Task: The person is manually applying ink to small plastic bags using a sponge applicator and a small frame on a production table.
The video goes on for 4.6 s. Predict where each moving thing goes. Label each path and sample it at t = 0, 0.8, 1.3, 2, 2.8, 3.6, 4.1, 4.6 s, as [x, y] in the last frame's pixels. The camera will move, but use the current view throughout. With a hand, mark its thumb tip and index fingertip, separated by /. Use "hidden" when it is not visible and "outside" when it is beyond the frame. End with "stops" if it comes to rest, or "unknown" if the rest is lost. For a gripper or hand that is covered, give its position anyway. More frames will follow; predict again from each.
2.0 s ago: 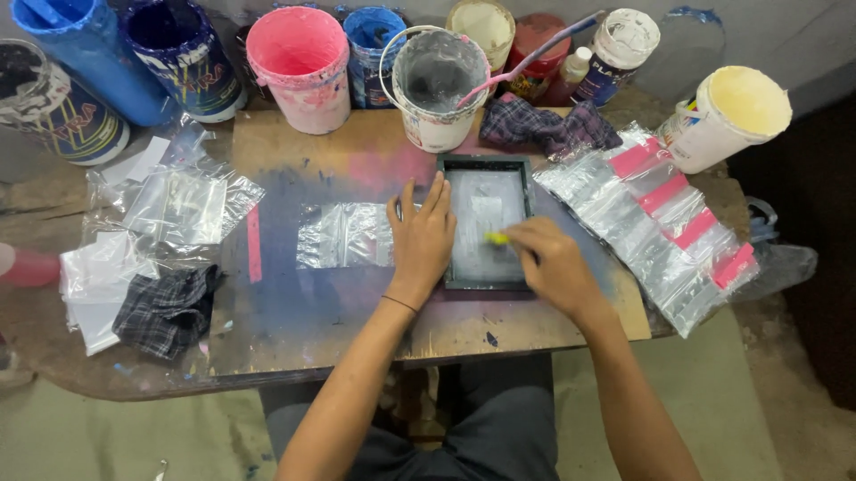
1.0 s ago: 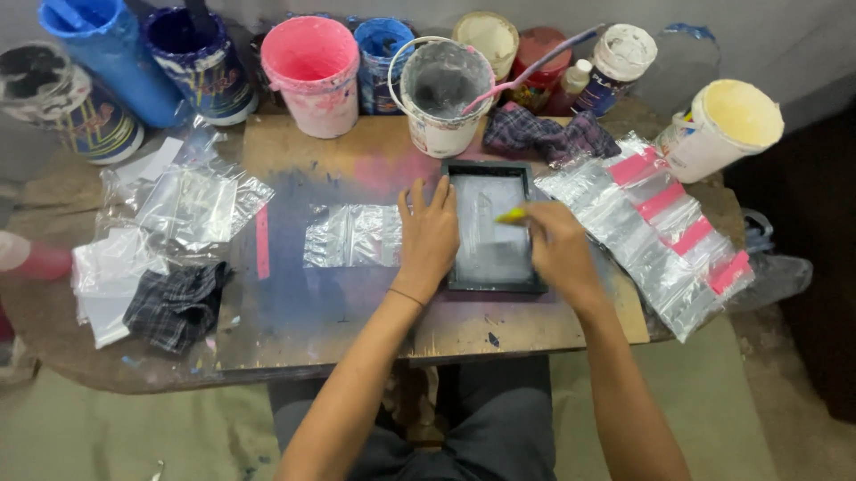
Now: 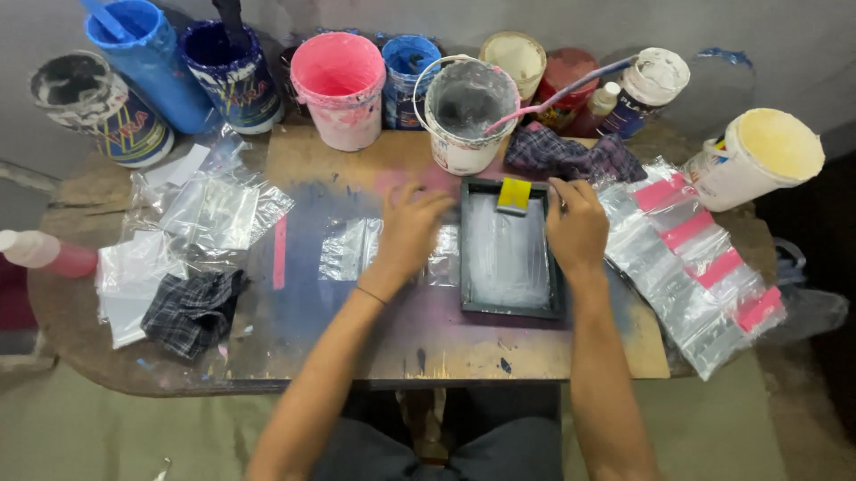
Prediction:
yellow sponge applicator: [514, 196] [514, 196] [514, 196] [514, 196] [514, 196] [527, 184] [486, 229] [396, 329]
small dark screen-printing frame: [510, 250] [511, 248] [510, 248] [512, 247] [514, 245] [523, 242] [513, 297] [455, 346]
left hand: [439, 217]/[451, 202] [437, 236]/[443, 225] [436, 233]/[443, 226] [434, 228]/[443, 223] [436, 227]/[443, 227] [438, 227]/[443, 226] [427, 200]/[426, 201] [327, 201]/[329, 196]
right hand: [553, 190]/[551, 181] [544, 203]/[553, 187] [544, 203]/[552, 187] [547, 204]/[552, 187] [547, 203]/[553, 187] [554, 196]/[559, 178] [514, 220]/[511, 200] [415, 293]/[398, 291]

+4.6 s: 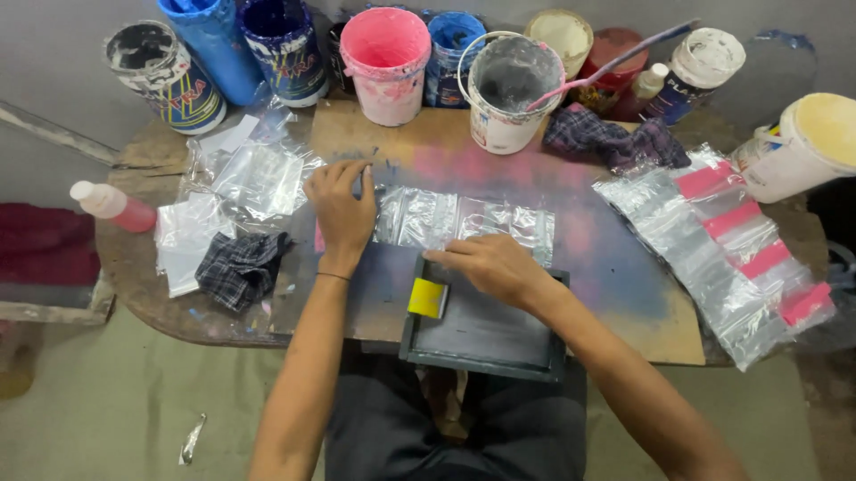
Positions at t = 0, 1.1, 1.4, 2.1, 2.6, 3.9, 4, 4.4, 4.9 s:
strip of clear plastic bags: [461, 223] [457, 223] [457, 222] [467, 218] [466, 217] [740, 277] [736, 279] [714, 273] [713, 272]
left hand: [367, 171]/[369, 167] [366, 187]/[366, 182] [370, 185]/[369, 183] [371, 179]/[373, 178] [372, 179]/[373, 179] [687, 173]/[687, 170] [696, 171]/[695, 170] [682, 173]/[681, 172] [673, 170]/[671, 169]
right hand: [448, 262]/[432, 259] [554, 215]/[551, 206] [554, 215]/[553, 208] [559, 210]/[559, 199] [556, 207]/[560, 189] [830, 349]/outside [824, 354]/[848, 342] [818, 350]/[837, 337] [813, 344]/[833, 332]

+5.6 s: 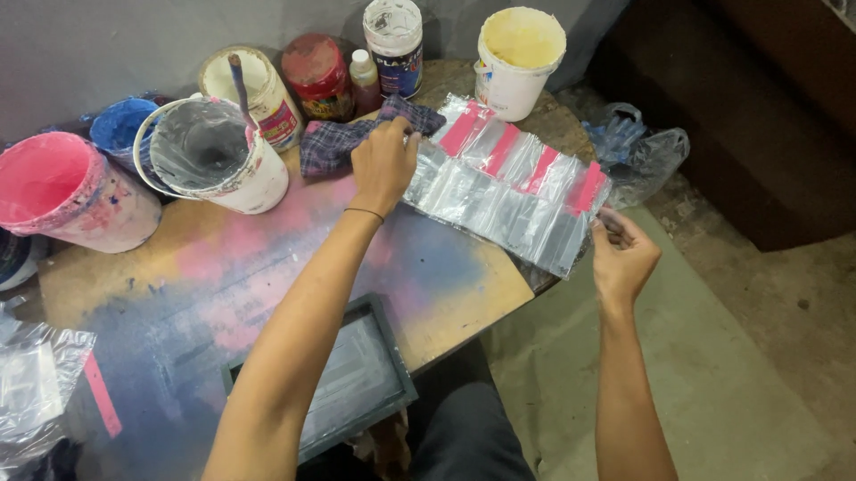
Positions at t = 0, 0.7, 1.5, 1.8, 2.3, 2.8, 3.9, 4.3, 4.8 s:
strip of clear plastic bags: [496, 210] [484, 219] [487, 216] [485, 216] [482, 216] [287, 294] stops
black plaid rag: [40, 466] [40, 466] [40, 466] [40, 466] [40, 466] [40, 466] [164, 303] [263, 267] [319, 214]
left hand: [417, 137]/[409, 136] [399, 163]/[397, 161] [405, 176]/[404, 181] [403, 175]/[403, 180] [398, 173]/[397, 168] [353, 200]/[362, 188] [104, 328]/[64, 315] [237, 278]/[232, 253] [225, 269]/[228, 251]
right hand: [595, 223]/[604, 209] [586, 235]/[591, 220] [588, 236]/[589, 219] [588, 236]/[591, 220] [582, 236]/[591, 219] [490, 242]/[483, 228] [167, 317]/[121, 289] [242, 292]/[229, 268] [311, 217]/[298, 196]

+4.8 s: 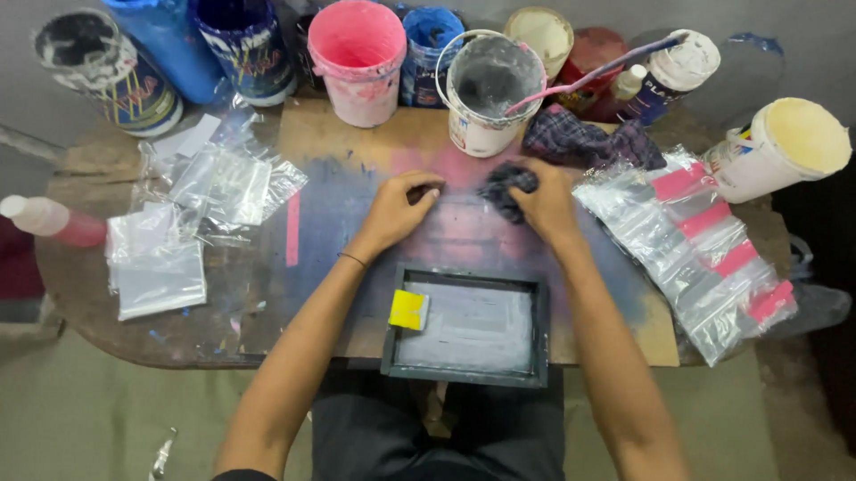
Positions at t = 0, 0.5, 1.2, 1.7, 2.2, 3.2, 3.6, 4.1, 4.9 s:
black plaid rag: [510, 190] [493, 190] [495, 190] [532, 224] [537, 249] [534, 213] [547, 252] [545, 230] [491, 230]
left hand: [437, 193]/[447, 180] [434, 192]/[446, 183] [432, 188]/[445, 182] [436, 190]/[449, 183] [435, 190]/[448, 184] [444, 202]/[456, 194] [440, 195]/[452, 190] [439, 194]/[450, 189] [449, 208]/[455, 194]
right hand: [507, 190]/[510, 166] [497, 190]/[501, 172] [505, 193]/[508, 178] [538, 227]/[532, 209] [549, 253]/[532, 236] [547, 221]/[534, 202] [559, 264]/[545, 240] [556, 235]/[548, 217] [491, 231]/[488, 213]

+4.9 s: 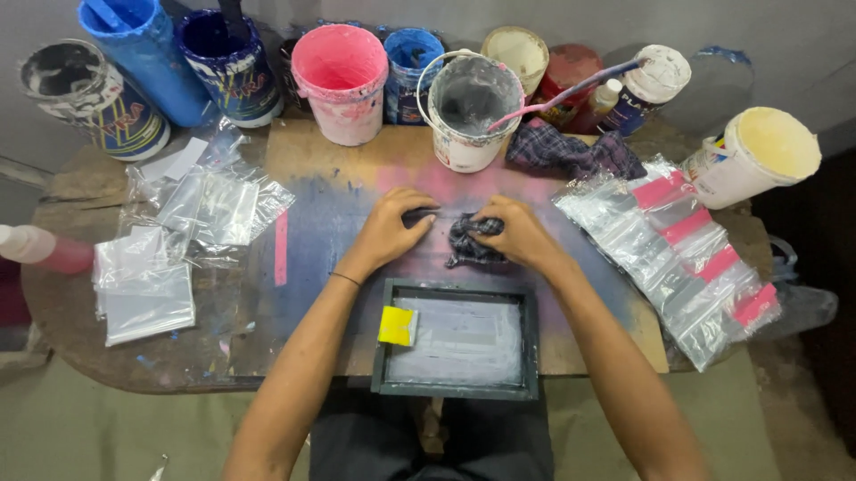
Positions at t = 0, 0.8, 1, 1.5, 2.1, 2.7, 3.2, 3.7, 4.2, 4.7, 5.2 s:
black plaid rag: [475, 240] [469, 239] [466, 244] [425, 209] [381, 245] [374, 224] [390, 207] [474, 216] [494, 204] [481, 219] [479, 220]
left hand: [432, 221]/[438, 207] [455, 256]/[454, 215] [454, 253]/[456, 218] [388, 214]/[383, 192] [372, 276]/[379, 266] [375, 224]/[375, 214] [399, 206]/[399, 201] [483, 224]/[477, 173] [430, 215]/[436, 196] stops
right hand: [476, 241]/[472, 223] [471, 242]/[472, 221] [468, 241]/[464, 222] [481, 213]/[474, 198] [474, 223]/[469, 218] [478, 221]/[474, 213] [489, 212]/[482, 205] [465, 227]/[471, 189] [504, 219]/[496, 203] [472, 228]/[472, 215] [467, 228]/[473, 218]

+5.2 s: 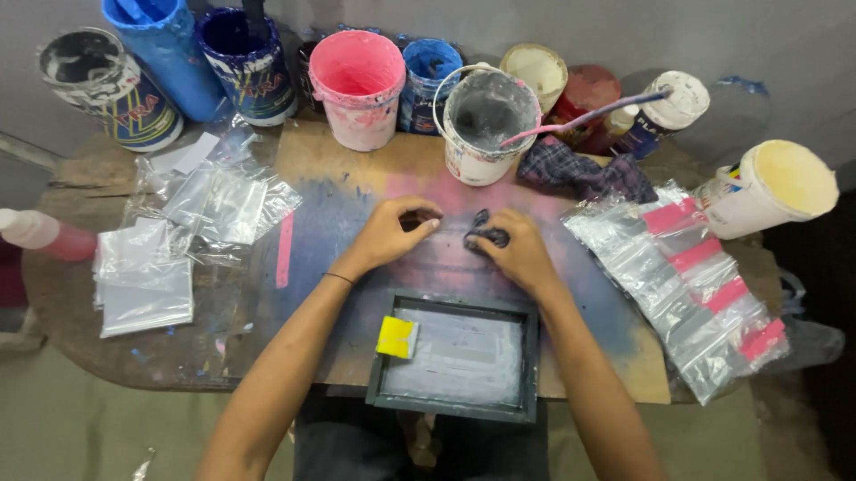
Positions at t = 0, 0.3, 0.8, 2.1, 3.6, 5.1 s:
black plaid rag: [486, 234] [488, 234] [494, 232] [535, 259] [538, 256] [482, 224]
right hand: [473, 241]/[479, 231] [472, 241]/[480, 233] [472, 235]/[488, 232] [510, 261]/[526, 263] [514, 268]/[524, 259] [470, 231]/[475, 224]

